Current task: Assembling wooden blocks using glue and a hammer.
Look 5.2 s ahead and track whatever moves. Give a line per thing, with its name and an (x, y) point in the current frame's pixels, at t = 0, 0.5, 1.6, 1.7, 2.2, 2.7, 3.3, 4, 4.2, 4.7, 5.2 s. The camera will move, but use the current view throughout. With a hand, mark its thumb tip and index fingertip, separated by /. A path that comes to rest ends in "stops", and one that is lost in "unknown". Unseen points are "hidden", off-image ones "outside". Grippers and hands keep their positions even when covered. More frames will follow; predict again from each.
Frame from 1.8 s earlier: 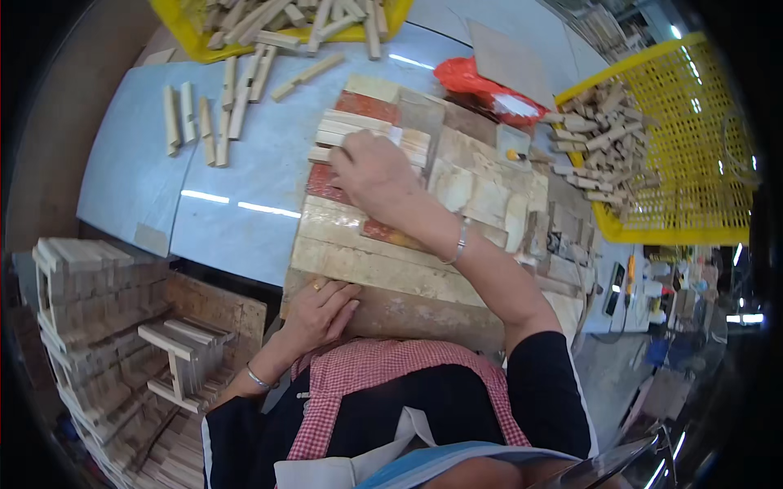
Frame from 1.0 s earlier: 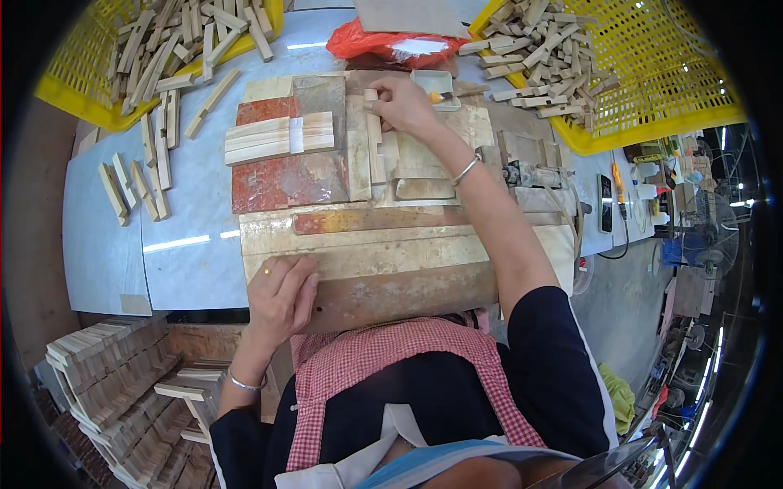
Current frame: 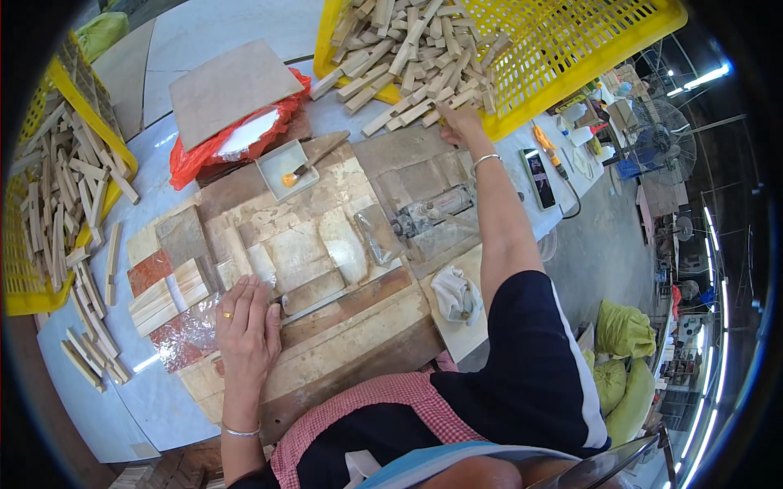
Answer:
wooden crossbar: (450, 108) (341, 136) (310, 266) (304, 266) (304, 271) (312, 263) (310, 265) (311, 263) (304, 267) (305, 265) (310, 257)
notched wooden side rail: (165, 287) (165, 287) (165, 287) (165, 287) (168, 281) (309, 205) (356, 220) (346, 229) (342, 234) stops
white wiping cloth: (455, 295) (455, 295) (455, 295) (455, 295) (455, 295) (455, 295) (455, 295) (455, 295) (455, 295) (410, 274) (257, 301)
left hand: (271, 304)/(263, 285) (266, 297)/(262, 273) (340, 296)/(310, 262) (362, 301)/(321, 260) (374, 311)/(350, 269) (363, 303)/(337, 256) (376, 304)/(364, 257) (373, 306)/(363, 259) (361, 307)/(348, 263) (353, 304)/(323, 264) (360, 312)/(335, 287)
right hand: (435, 107)/(444, 124) (371, 149)/(368, 144) (327, 253)/(314, 248) (331, 241)/(318, 236) (155, 294)/(149, 273) (289, 177)/(279, 148) (332, 190)/(334, 171) (338, 190)/(330, 174) (432, 251)/(429, 227) (413, 264)/(406, 245) (269, 296)/(256, 285)

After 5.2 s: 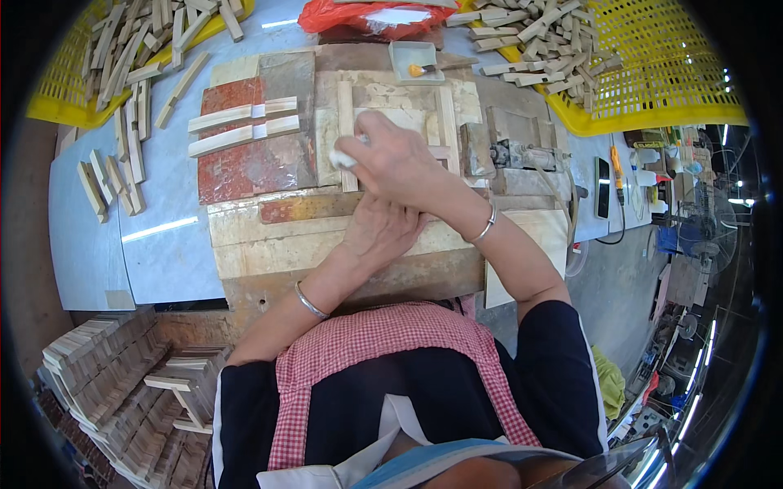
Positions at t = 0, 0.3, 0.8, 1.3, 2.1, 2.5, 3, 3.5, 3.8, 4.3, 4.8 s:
notched wooden side rail: (346, 128) (346, 128) (351, 111) (352, 96) (448, 119) (454, 132) stops
wooden crossbar: (398, 149) (390, 153) (412, 126) (395, 125) (400, 123) (402, 137) (400, 140) (401, 150) (402, 152) (393, 148) (395, 149)
notched wooden side rail: (449, 131) (453, 124) (461, 111) (455, 136) (352, 102) (354, 120) (349, 128) (348, 138) stops
white wiping cloth: (346, 154) (418, 133) (531, 235) (542, 236) (525, 242) (526, 240) (525, 239) (468, 175) (443, 136) (415, 141) (518, 251)
left hand: (422, 221)/(409, 188) (423, 206)/(418, 171) (412, 137)/(409, 128) (376, 118)/(388, 122) (403, 119)/(402, 114) (393, 146)/(409, 129) (397, 148)/(404, 138) (427, 209)/(407, 146) (434, 209)/(414, 158) (424, 211)/(415, 165) (423, 208)/(411, 155)
right hand: (350, 163)/(343, 146) (420, 114)/(421, 102) (549, 217)/(549, 216) (549, 238)/(549, 225) (508, 248)/(526, 220) (515, 244)/(529, 218) (521, 245)/(530, 220) (472, 184)/(466, 155) (447, 145)/(438, 118) (423, 151)/(415, 117) (564, 223)/(575, 207)

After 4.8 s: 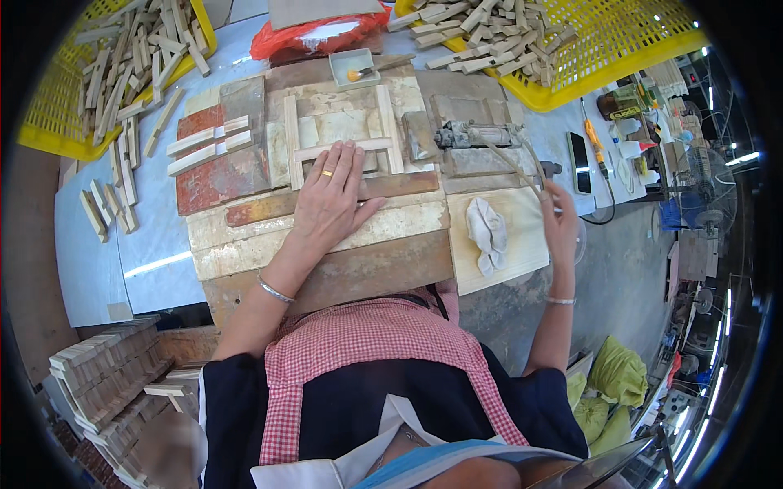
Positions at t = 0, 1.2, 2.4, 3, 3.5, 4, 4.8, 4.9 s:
notched wooden side rail: (389, 127) (389, 127) (389, 127) (389, 127) (404, 125) (187, 213) (166, 391) (167, 391)
wooden crossbar: (344, 148) (342, 150) (343, 148) (347, 149) (381, 143) (171, 273) (176, 411) (177, 410)
notched wooden side rail: (294, 142) (294, 142) (294, 142) (294, 142) (309, 120) (149, 291) (182, 439) (182, 437)
claw hammer: (551, 186) (552, 160) (346, 137) (504, 140) (554, 177) hidden hidden hidden
left hand: (380, 201)/(358, 150) (385, 195)/(359, 147) (387, 197)/(365, 150) (372, 202)/(354, 160) (348, 140)/(344, 136) (203, 245)/(186, 232) (187, 408)/(178, 403) (187, 408)/(179, 403)
right hand: (539, 201)/(548, 184) (540, 201)/(532, 192) (385, 182)/(381, 147) (510, 186)/(520, 161) (546, 201)/(556, 186) (559, 204)/(559, 194) (299, 146)/(286, 136) (270, 151)/(258, 142)

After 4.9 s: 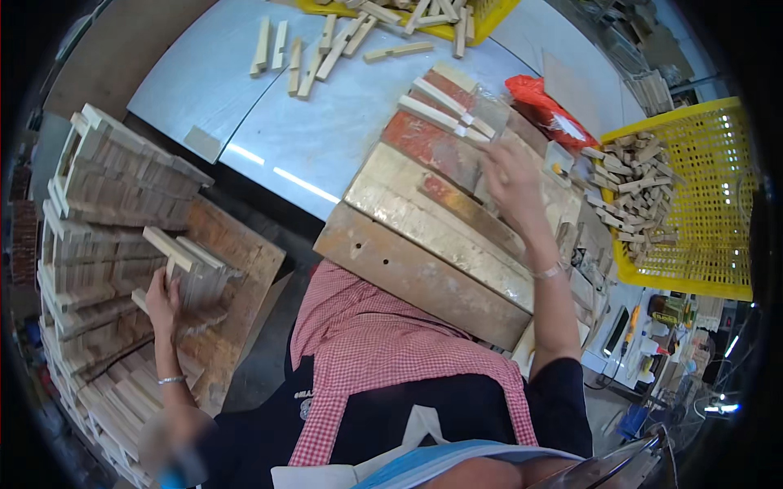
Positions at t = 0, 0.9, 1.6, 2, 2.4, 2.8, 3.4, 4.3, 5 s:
notched wooden side rail: (146, 302) hidden hidden hidden hidden hidden (171, 305) stops
notched wooden side rail: (445, 121) (501, 168) (507, 169) (505, 169) (506, 177) stops
wooden crossbar: hidden hidden hidden (604, 223) (578, 193) (519, 215) (528, 218) stops
notched wooden side rail: (454, 108) (454, 108) (454, 108) (454, 108) (454, 108) (454, 108) (454, 108) (543, 105) (556, 227)
left hand: (173, 280)/(167, 269) (365, 193)/(377, 172) (484, 198)/(500, 179) (481, 196)/(496, 180) (487, 190)/(505, 178) (486, 191)/(505, 178) (524, 244)/(537, 210) (520, 270)/(540, 229) (520, 271)/(543, 228)
right hand: (490, 167)/(489, 153) (510, 148)/(517, 140) (561, 176)/(563, 162) (605, 218)/(601, 231) (580, 222)/(592, 208) (535, 234)/(535, 220) (531, 230)/(530, 218) (533, 116)/(541, 99) (559, 201)/(567, 195)

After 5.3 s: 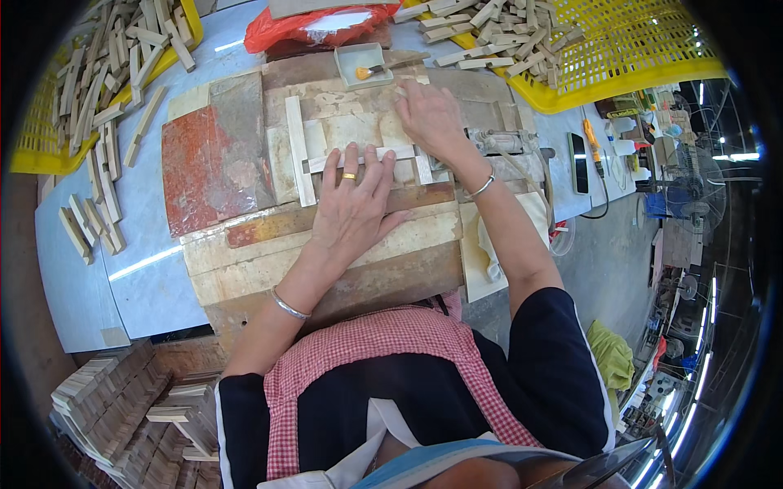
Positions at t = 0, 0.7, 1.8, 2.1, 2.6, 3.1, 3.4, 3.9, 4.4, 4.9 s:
notched wooden side rail: (298, 150) (298, 150) (298, 150) (298, 150) (298, 150) (298, 150) (298, 150) (362, 20) (423, 133) (403, 134)
wooden crossbar: (362, 158) (360, 157) (353, 155) (352, 158) (353, 158) (354, 158) (355, 158) (371, 94) (376, 144) (354, 154)
notched wooden side rail: (416, 137) (414, 136) (402, 132) (402, 132) (402, 132) (402, 132) (402, 132) (401, 141) (329, 125) (297, 149)
white wiping cloth: (487, 248) (487, 248) (487, 236) (430, 177) (401, 138) (297, 171) (464, 182) (504, 223) (504, 223) (499, 209)
left hand: (404, 211)/(389, 153) (414, 215)/(423, 164) (385, 212)/(366, 161) (382, 214)/(365, 165) (383, 216)/(366, 168) (382, 222)/(372, 195) (377, 199)/(370, 169) (364, 93)/(372, 92) (380, 157)/(383, 140) (384, 186)/(368, 144)
right hand: (398, 100)/(401, 86) (401, 99)/(401, 85) (477, 244)/(484, 216) (435, 179)/(433, 157) (411, 148)/(399, 130) (311, 172)/(304, 160) (456, 170)/(451, 159) (503, 221)/(508, 204) (489, 231)/(499, 205) (493, 211)/(494, 190)

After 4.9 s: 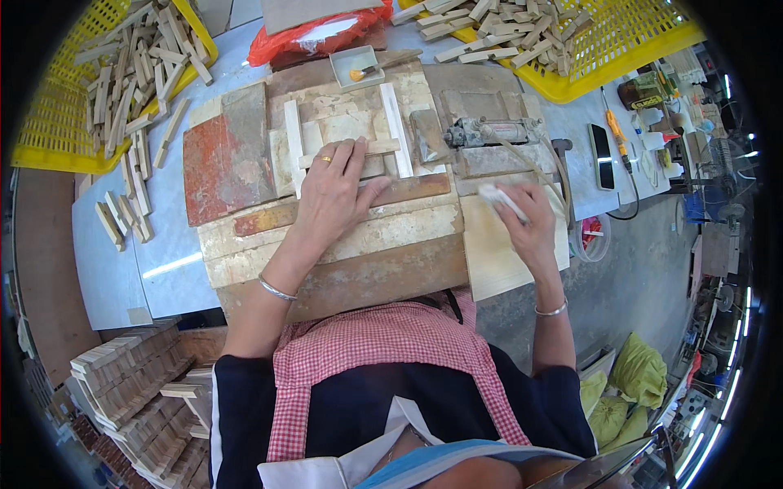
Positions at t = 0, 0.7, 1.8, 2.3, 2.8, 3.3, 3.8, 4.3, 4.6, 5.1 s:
notched wooden side rail: (396, 130) (396, 130) (396, 130) (396, 130) (396, 130) (396, 130) (396, 130) (396, 130) (395, 126) (149, 302)
wooden crossbar: (350, 152) (361, 153) (347, 149) (351, 151) (350, 151) (349, 152) (359, 153) (353, 151) (351, 148) (162, 328)
notched wooden side rail: (295, 148) (295, 148) (295, 148) (295, 148) (295, 148) (295, 148) (295, 148) (295, 148) (293, 145) (157, 359)
white wiping cloth: (499, 200) (301, 166) (511, 229) stops
claw hammer: (564, 167) (564, 167) (555, 168) (596, 164) (466, 135) (427, 147) (331, 160) (579, 153) (577, 166) hidden
left hand: (381, 181)/(363, 141) (400, 210)/(377, 171) (371, 200)/(355, 151) (387, 200)/(361, 149) unknown
right hand: (498, 205)/(497, 183) (314, 165)/(309, 152) (556, 185)/(565, 184) (581, 182)/(588, 187) (462, 184)/(469, 151) (437, 183)/(441, 156) (360, 191)/(356, 156) (572, 180)/(581, 161) (573, 181)/(579, 171) (577, 163)/(575, 152)

